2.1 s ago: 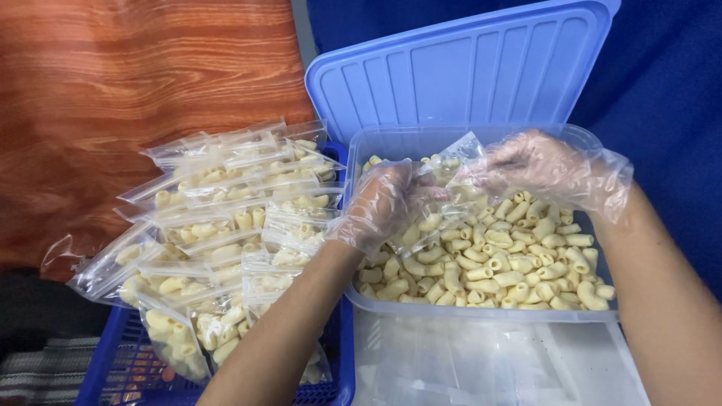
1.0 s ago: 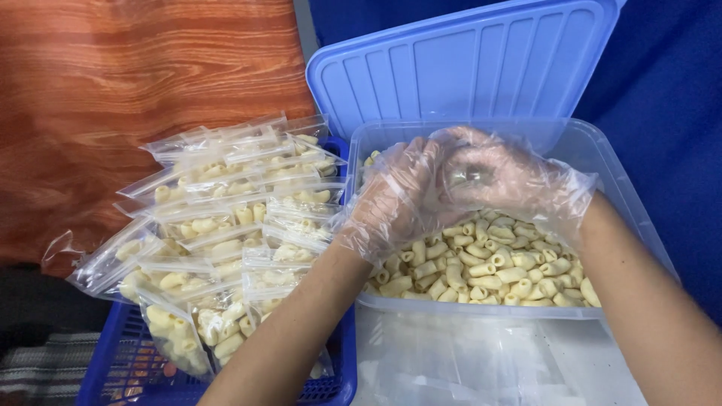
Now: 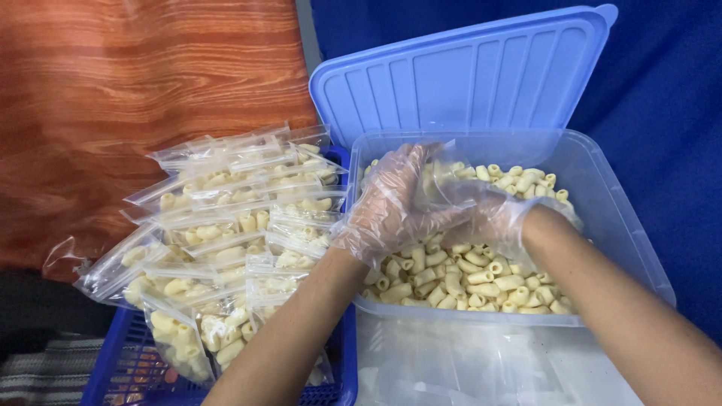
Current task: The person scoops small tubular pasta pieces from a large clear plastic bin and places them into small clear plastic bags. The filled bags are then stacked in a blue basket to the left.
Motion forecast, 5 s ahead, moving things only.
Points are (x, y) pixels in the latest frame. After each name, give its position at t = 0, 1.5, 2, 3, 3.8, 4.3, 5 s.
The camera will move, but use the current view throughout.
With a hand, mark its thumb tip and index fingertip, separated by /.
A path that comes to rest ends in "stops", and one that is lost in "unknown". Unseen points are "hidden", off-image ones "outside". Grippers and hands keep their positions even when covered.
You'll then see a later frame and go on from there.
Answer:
small clear zip bag of pasta: (434, 180) (432, 178) (434, 190) (439, 194) (444, 177) (440, 177) (431, 208)
left hand: (470, 216)/(444, 144) (456, 178)/(441, 158) (467, 195)/(458, 180) (436, 178)/(441, 179) (436, 215)/(428, 195) (452, 197)/(437, 192) (449, 199)/(441, 182)
right hand: (434, 236)/(439, 214) (454, 161)/(462, 154) (453, 154)/(458, 146) (461, 145)/(462, 137) (467, 132)/(471, 125) (465, 135)/(467, 127) (449, 164)/(449, 150)

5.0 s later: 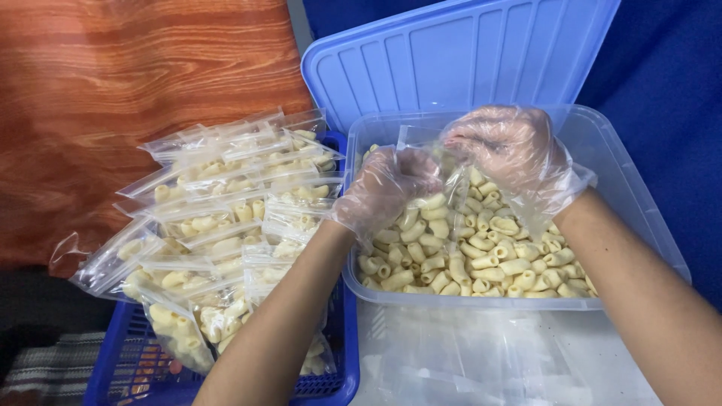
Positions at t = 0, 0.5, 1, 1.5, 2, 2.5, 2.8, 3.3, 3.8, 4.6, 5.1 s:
small clear zip bag of pasta: (429, 194) (431, 172) (426, 147) (431, 160) (426, 162) (425, 158) (424, 158) (422, 156) (423, 162) stops
small bunch of tubular pasta: hidden hidden hidden hidden hidden hidden hidden hidden (448, 121) (433, 146) (442, 119)
left hand: (447, 184)/(439, 167) (444, 169)/(433, 148) (435, 148)/(389, 87) (457, 184)/(419, 95) (447, 186)/(417, 97) (442, 183)/(413, 90) (443, 184)/(413, 97) (444, 182)/(411, 99) (441, 182)/(406, 101) (440, 179)/(403, 105) (444, 172)/(405, 112)
right hand: (446, 147)/(446, 132) (461, 122)/(459, 114) (446, 124)/(452, 112) (449, 132)/(437, 163) (438, 152)/(442, 152) (426, 172)/(424, 156) (422, 199)/(415, 176) (425, 164)/(418, 142) (448, 127)/(448, 106) (438, 142)/(421, 121) (443, 135)/(452, 110)

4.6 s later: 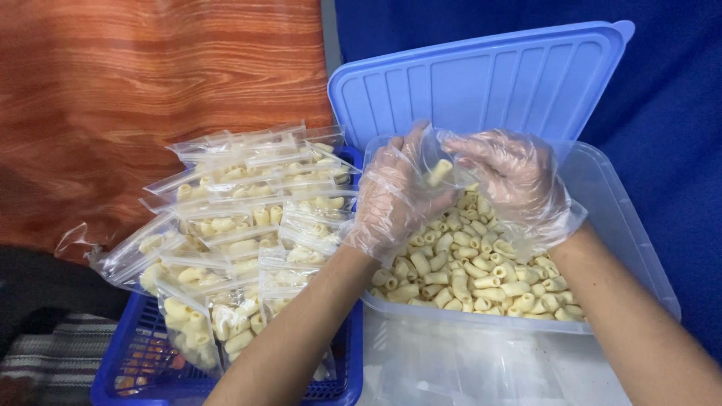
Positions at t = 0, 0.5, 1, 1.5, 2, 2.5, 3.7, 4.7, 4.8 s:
small clear zip bag of pasta: (438, 178) (436, 179) (433, 184) (437, 192) (431, 193) (431, 194) (426, 200) stops
small bunch of tubular pasta: (453, 164) (464, 139) (454, 160) (449, 164) (438, 165) (448, 158) (437, 179) hidden hidden
left hand: (455, 195)/(425, 123) (460, 189)/(427, 130) (459, 173)/(431, 155) (479, 179)/(467, 156) (468, 176)/(448, 166) (444, 185)/(440, 173) (455, 194)/(448, 180) (452, 164)/(459, 167) (450, 167)/(458, 168)
right hand: (458, 160)/(444, 139) (464, 154)/(475, 131) (454, 177)/(447, 138) (459, 155)/(458, 148) (460, 155)/(459, 143) (462, 154)/(461, 137) (460, 188)/(457, 178) (460, 178)/(458, 185) (460, 174)/(450, 173)

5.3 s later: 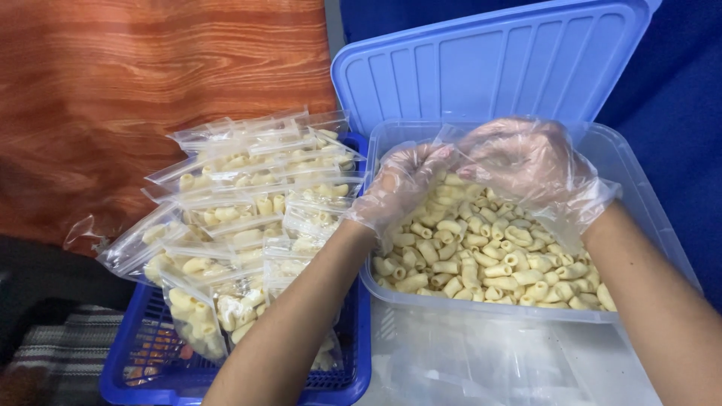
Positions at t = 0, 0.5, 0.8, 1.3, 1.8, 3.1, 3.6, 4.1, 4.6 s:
left hand: (466, 152)/(473, 155) (452, 153)/(458, 173) (461, 156)/(468, 159) (466, 186)/(467, 165) (432, 148)/(464, 151) (438, 129)/(476, 156) (447, 162)/(468, 158) (471, 183)/(476, 161) (483, 211)/(482, 150)
right hand: (465, 173)/(470, 161) (480, 175)/(473, 162) (469, 186)/(473, 176) (469, 178)/(473, 174) (471, 183)/(447, 160) (467, 183)/(443, 169) (468, 194)/(435, 168) (465, 189)/(470, 179) (474, 172)/(469, 157)

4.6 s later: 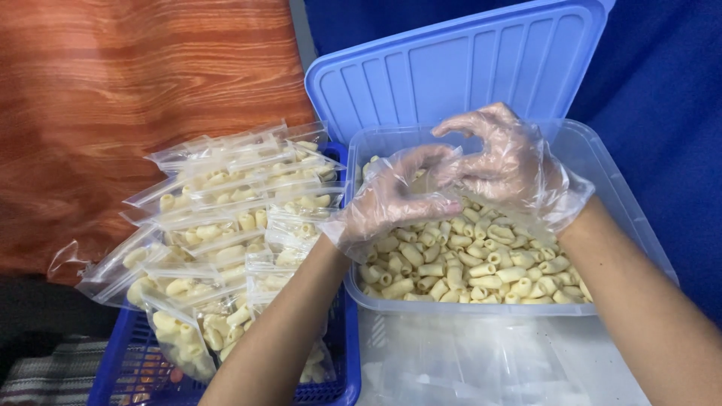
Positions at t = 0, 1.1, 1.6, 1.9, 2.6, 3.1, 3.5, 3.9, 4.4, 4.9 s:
small clear zip bag of pasta: (417, 194) (401, 198) (404, 197) (406, 198) (410, 199) (413, 195) (410, 199) (419, 192) stops
few pale pasta tubes: hidden hidden (464, 127) (471, 129) (480, 126) (487, 124) (450, 147) (480, 131) (471, 141) (473, 143)
left hand: (455, 211)/(451, 152) (405, 152)/(439, 141) (405, 152)/(444, 141) (418, 148)/(443, 148) (444, 168)/(463, 145) (442, 153)/(459, 179) (434, 159)/(440, 175) (440, 133)/(444, 164) (426, 140)/(445, 166) (421, 144)/(452, 169)
right hand: (447, 174)/(441, 160) (435, 215)/(430, 205) (461, 140)/(450, 137) (469, 129)/(451, 118) (455, 146)/(448, 133) (456, 152)/(449, 145) (431, 188)/(431, 175) (453, 168)/(455, 154) (447, 171)/(456, 169) (448, 170)/(459, 163)

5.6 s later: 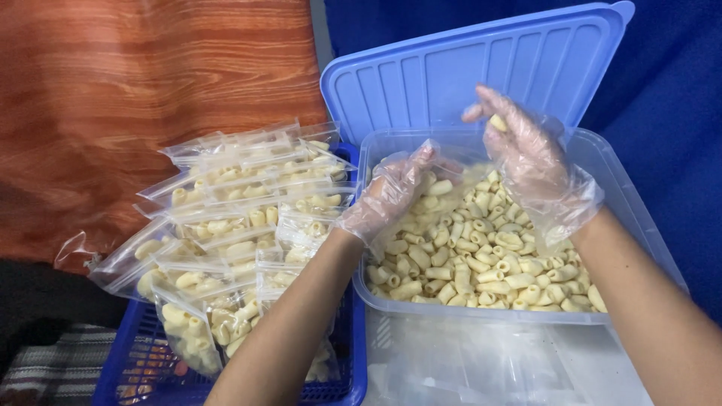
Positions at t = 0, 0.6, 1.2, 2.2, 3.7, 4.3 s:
small clear zip bag of pasta: (433, 194) (429, 195) (431, 192) (434, 192) (430, 192) (428, 178)
few pale pasta tubes: (498, 123) (458, 157) hidden hidden hidden hidden
left hand: (436, 143)/(462, 177) (435, 146)/(450, 177) (453, 157)/(443, 171) (448, 171)/(450, 167) (440, 165)/(444, 162) (424, 145)/(423, 140)
right hand: (484, 135)/(476, 96) (474, 165)/(470, 143) (447, 179)/(441, 162) (452, 186)/(456, 185) (504, 117)/(489, 125) (480, 241)/(464, 217)

